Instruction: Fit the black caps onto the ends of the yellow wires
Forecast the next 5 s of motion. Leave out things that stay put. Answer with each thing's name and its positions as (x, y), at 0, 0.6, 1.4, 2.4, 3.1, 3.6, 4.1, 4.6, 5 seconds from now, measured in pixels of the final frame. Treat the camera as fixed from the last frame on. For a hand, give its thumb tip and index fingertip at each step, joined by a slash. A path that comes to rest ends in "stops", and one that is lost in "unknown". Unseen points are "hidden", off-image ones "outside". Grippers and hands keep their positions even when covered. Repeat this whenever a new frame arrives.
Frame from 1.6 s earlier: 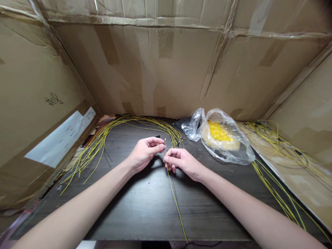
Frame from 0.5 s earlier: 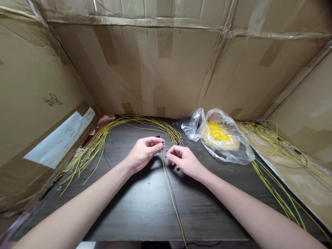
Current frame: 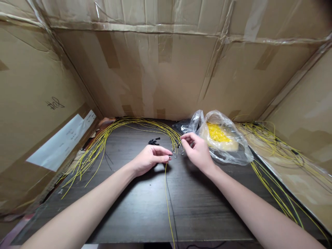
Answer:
small yellow connector: hidden hidden (176, 141) (171, 150) (170, 150) (170, 152) (170, 154) (170, 155) (170, 157)
right hand: (184, 140)/(182, 139) (218, 136)/(217, 135) (180, 140)/(178, 137) (171, 154)/(172, 147) (171, 154)/(172, 149) (170, 155)/(172, 153) (170, 156)/(172, 155) (171, 156)/(172, 157) (172, 158)/(172, 160)

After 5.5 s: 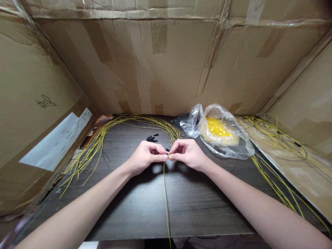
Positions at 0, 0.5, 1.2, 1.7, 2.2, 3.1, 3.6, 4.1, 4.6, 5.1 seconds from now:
yellow wire: (167, 199) (170, 195) (259, 189) (271, 165) (271, 168) hidden hidden hidden hidden hidden
small yellow connector: (169, 156) (167, 143) (234, 94) hidden hidden hidden hidden hidden hidden hidden
left hand: (169, 159)/(167, 157) (167, 146)/(165, 140) (162, 138)/(168, 145) (164, 139)/(168, 148) (164, 140)/(168, 148) (164, 140)/(168, 148) (165, 141)/(168, 149) (165, 140)/(168, 149) (165, 140)/(169, 150) (164, 139)/(167, 148)
right hand: (168, 159)/(172, 155) (164, 152)/(166, 157) (239, 97)/(241, 99) (224, 112)/(225, 112) (227, 116)/(228, 117) (205, 126)/(210, 119) (203, 123)/(209, 117) (204, 122)/(206, 120) (207, 129)/(204, 125) (208, 132)/(206, 123)

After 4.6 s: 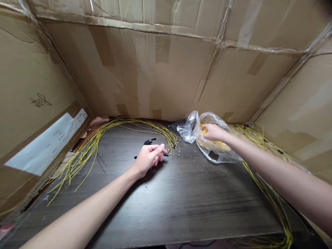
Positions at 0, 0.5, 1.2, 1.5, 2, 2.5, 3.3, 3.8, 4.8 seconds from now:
left hand: (165, 145)/(167, 154) (163, 144)/(165, 152) (170, 155)/(170, 162) (171, 155)/(170, 162) (172, 156)/(169, 164) (172, 155)/(170, 163) (171, 153)/(170, 160) (167, 150)/(167, 154) (157, 152)/(160, 150)
right hand: (203, 135)/(200, 132) (204, 138)/(202, 130) (104, 224)/(92, 220) (116, 198)/(120, 193) (123, 202)/(112, 201) (121, 202)/(111, 201) (122, 199)/(112, 201) (118, 200)/(106, 204) (121, 208)/(116, 205)

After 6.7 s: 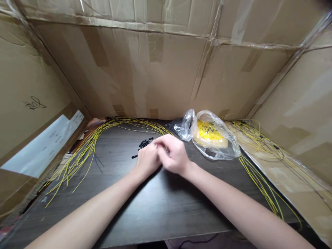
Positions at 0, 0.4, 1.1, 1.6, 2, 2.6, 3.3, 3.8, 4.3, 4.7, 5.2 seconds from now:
left hand: (162, 150)/(163, 150) (162, 149)/(161, 151) (159, 146)/(159, 149) (161, 146)/(161, 149) (163, 147)/(163, 149) (158, 124)/(159, 121) (152, 138)/(155, 138) (154, 136)/(155, 133) (163, 127)/(161, 121) stops
right hand: (160, 150)/(154, 148) (168, 149)/(164, 146) (168, 148)/(166, 149) (167, 146)/(165, 145) (166, 146)/(163, 146) (166, 145)/(164, 145) (167, 145)/(164, 145) (167, 144)/(167, 144) (167, 142)/(166, 143) (166, 142)/(165, 144) (175, 132)/(173, 137)

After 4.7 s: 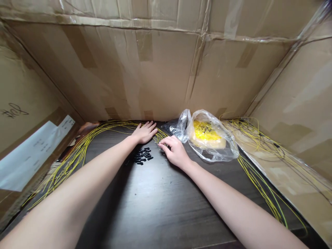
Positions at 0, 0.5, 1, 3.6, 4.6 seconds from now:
yellow wire: hidden (107, 130) (116, 136) hidden (173, 151)
right hand: (160, 145)/(160, 148) (169, 135)/(167, 140) (193, 120)/(188, 125) unknown

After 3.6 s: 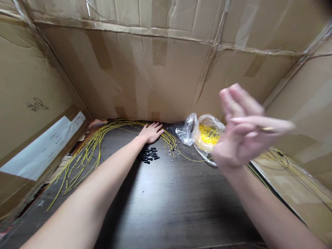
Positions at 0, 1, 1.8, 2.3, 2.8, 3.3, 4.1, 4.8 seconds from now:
yellow wire: hidden (178, 152) (188, 146) (198, 126) (187, 135) (168, 154) (150, 178) (162, 168)

